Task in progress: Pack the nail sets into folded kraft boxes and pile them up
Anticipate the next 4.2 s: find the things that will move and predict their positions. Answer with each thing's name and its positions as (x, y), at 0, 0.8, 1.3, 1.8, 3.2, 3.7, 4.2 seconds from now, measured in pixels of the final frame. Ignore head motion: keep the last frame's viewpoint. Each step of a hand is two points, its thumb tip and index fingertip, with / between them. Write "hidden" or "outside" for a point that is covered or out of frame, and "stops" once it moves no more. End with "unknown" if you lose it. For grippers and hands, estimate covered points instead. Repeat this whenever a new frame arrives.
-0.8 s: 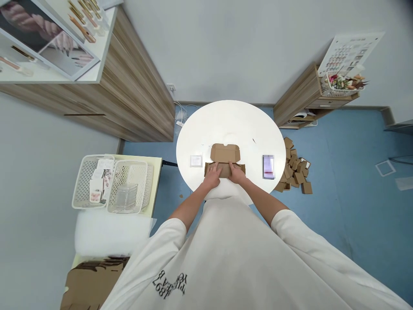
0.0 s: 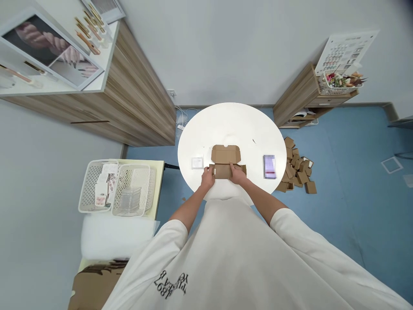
left hand: (212, 176)/(214, 168) (217, 181)/(220, 174) (216, 180)/(219, 175) (216, 178)/(221, 169) stops
right hand: (229, 179)/(232, 161) (230, 179)/(232, 162) (229, 180)/(231, 162) (231, 179)/(232, 164) (233, 177)/(234, 173) (231, 179)/(236, 176) (232, 179)/(231, 166)

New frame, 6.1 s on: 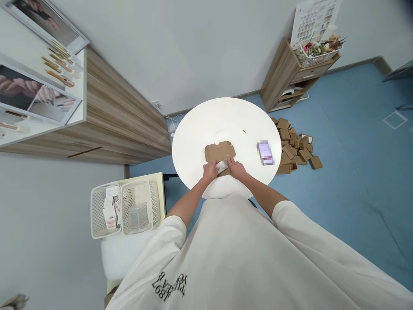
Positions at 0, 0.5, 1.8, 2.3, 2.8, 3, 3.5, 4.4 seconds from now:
left hand: (218, 168)/(218, 164) (218, 167)/(220, 162) (203, 154)/(208, 155) (196, 153)/(208, 155) (211, 163)/(211, 164) (213, 171)/(213, 166) (215, 177)/(215, 169) (210, 164)/(208, 157)
right hand: (231, 172)/(227, 157) (230, 173)/(227, 157) (233, 150)/(230, 150) (238, 146)/(230, 149) unknown

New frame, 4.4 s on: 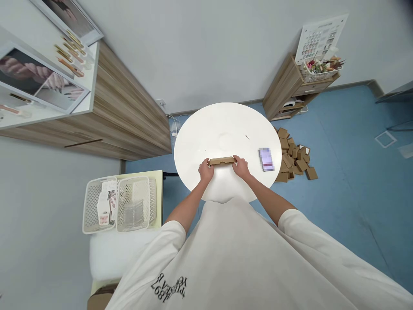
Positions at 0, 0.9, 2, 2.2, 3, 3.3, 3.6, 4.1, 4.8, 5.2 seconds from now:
brown kraft box: (222, 161) (222, 160) (221, 159) (221, 160) (219, 170) (218, 171) (220, 169) (248, 166) (316, 162) hidden
left hand: (212, 166)/(210, 159) (211, 163)/(213, 157) (210, 164)/(205, 155) (210, 160)/(206, 155) (212, 178)/(207, 169) (214, 180)/(211, 169) (215, 179)/(212, 167) (241, 176)/(239, 163) (306, 173)/(304, 159) (307, 173)/(304, 161)
right hand: (234, 164)/(232, 156) (234, 160)/(232, 155) (229, 163)/(233, 151) (228, 161)/(233, 151) (228, 175)/(229, 168) (226, 177)/(228, 171) (228, 176)/(230, 169) (257, 174)/(257, 167) (322, 172)/(322, 166) (321, 177)/(318, 172)

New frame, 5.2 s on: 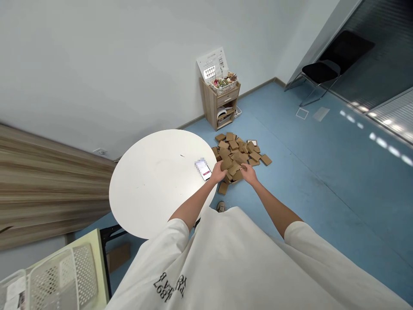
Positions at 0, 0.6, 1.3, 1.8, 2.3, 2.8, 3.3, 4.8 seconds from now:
clear hinged plastic case: hidden hidden hidden hidden hidden outside (43, 309) (141, 213)
left hand: (227, 171)/(224, 160) (214, 174)/(211, 165) (179, 197)/(174, 188) (138, 229)/(133, 220) (72, 286)/(67, 277) outside outside (132, 223)/(134, 212)
right hand: (241, 168)/(241, 165) (224, 172)/(222, 169) (190, 186)/(186, 184) (149, 216)/(146, 213) (84, 267)/(82, 266) (45, 307)/(44, 304) (52, 304)/(53, 297) (146, 207)/(147, 206)

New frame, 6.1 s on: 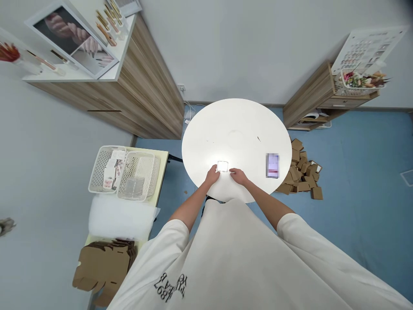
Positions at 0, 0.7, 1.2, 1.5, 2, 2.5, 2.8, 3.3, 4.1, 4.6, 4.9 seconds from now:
left hand: (220, 173)/(218, 165) (220, 176)/(219, 166) (224, 167)/(224, 162) (224, 167)/(224, 164) (224, 167)/(225, 165) (223, 171)/(221, 163) (221, 173)/(220, 165) (225, 174)/(223, 167) (206, 168)/(207, 162) (166, 176)/(165, 170) (134, 179)/(135, 173)
right hand: (232, 175)/(229, 171) (229, 175)/(227, 169) (235, 168)/(232, 167) (235, 169)/(232, 169) (235, 167)/(231, 169) (234, 166)/(231, 167) (238, 165)/(236, 160) (234, 174)/(232, 169) (223, 165)/(219, 161) (181, 168)/(177, 167) (149, 173)/(145, 171)

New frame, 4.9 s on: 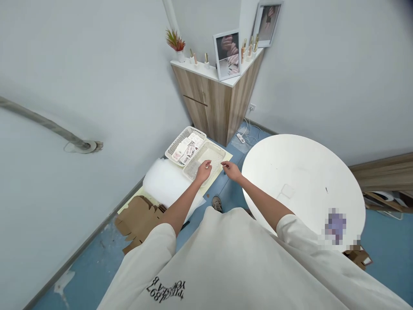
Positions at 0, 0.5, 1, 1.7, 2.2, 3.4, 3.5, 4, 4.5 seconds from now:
card of dark press-on nails: hidden hidden hidden (190, 141) (225, 151) (293, 195) (294, 196) (294, 202) (286, 200)
left hand: (210, 166)/(212, 161) (195, 151)/(197, 147) (196, 146)/(196, 141) (190, 139)/(192, 137) (221, 150)/(223, 147) (289, 190)/(289, 191) (290, 191)/(290, 192) (285, 196)/(286, 195) (281, 201)/(281, 198)
right hand: (225, 167)/(221, 164) (207, 155)/(203, 153) (210, 151)/(207, 149) (208, 150)/(206, 149) (228, 151)/(229, 150) (302, 200)/(299, 196) (303, 201)/(300, 198) (300, 206)/(299, 205) (291, 206)/(289, 203)

